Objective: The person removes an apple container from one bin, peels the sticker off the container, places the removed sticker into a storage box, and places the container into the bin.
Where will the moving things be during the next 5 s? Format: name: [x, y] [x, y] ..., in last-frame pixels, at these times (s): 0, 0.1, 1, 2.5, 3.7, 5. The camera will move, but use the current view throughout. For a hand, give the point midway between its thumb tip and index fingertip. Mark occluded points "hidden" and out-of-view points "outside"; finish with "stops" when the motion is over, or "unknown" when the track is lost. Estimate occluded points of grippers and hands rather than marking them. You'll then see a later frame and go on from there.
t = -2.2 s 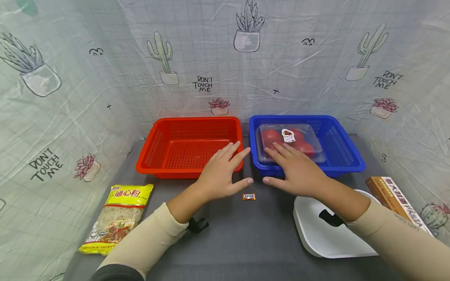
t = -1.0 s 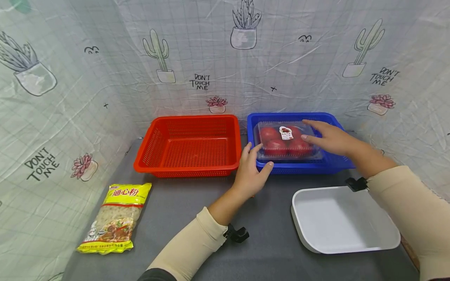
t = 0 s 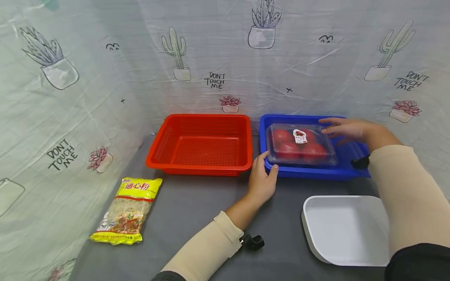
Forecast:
clear plastic container of red apples: [301, 144] [301, 144] [301, 144] [303, 142] [319, 126] [319, 145]
white sticker with apple picture: [300, 137] [300, 137] [300, 137] [299, 136] [317, 116] [319, 136]
left hand: [271, 158] [271, 158] [272, 159] [272, 159] [271, 159] [256, 141]
right hand: [320, 127] [321, 126] [320, 131] [321, 125] [344, 107] [342, 122]

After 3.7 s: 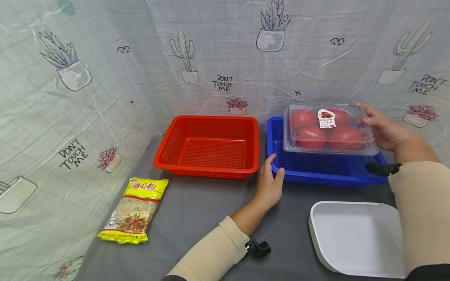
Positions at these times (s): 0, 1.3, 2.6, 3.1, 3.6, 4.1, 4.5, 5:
clear plastic container of red apples: [328, 129] [328, 149] [227, 201] [209, 219] [210, 223] stops
white sticker with apple picture: [326, 119] [328, 139] [225, 190] [208, 208] [209, 213] stops
left hand: [278, 162] [263, 143] [179, 182] [165, 193] [170, 197] [176, 198] [178, 198] [180, 199]
right hand: [354, 110] [352, 125] [260, 180] [239, 198] [238, 202] [239, 201] [237, 190] [216, 202]

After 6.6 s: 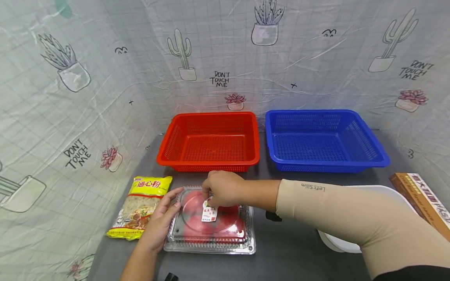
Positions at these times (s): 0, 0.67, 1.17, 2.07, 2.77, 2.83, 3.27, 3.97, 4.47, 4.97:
white sticker with apple picture: [210, 210] [210, 210] [213, 202] [313, 205] [353, 228] [354, 229] [351, 229] [342, 224] stops
right hand: [207, 205] [204, 202] [210, 196] [311, 194] [351, 217] [351, 218] [347, 218] [348, 218] [348, 213] [327, 206]

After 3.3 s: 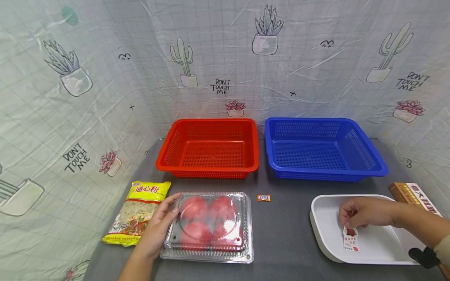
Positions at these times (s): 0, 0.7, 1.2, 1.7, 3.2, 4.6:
white sticker with apple picture: [351, 238] [340, 233] stops
left hand: [178, 202] [178, 202] [178, 202] [178, 201] [178, 201] [157, 170]
right hand: [346, 227] [347, 226] [348, 221] [327, 214] [243, 197] [239, 208]

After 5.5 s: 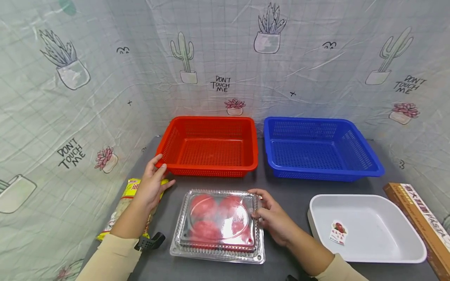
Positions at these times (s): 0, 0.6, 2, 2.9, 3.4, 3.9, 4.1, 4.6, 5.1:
clear plastic container of red apples: [219, 223] [218, 221] [207, 136] [200, 128] [201, 133] [200, 137] [199, 139] stops
right hand: [248, 205] [250, 202] [242, 118] [225, 118] [223, 122] [222, 125] stops

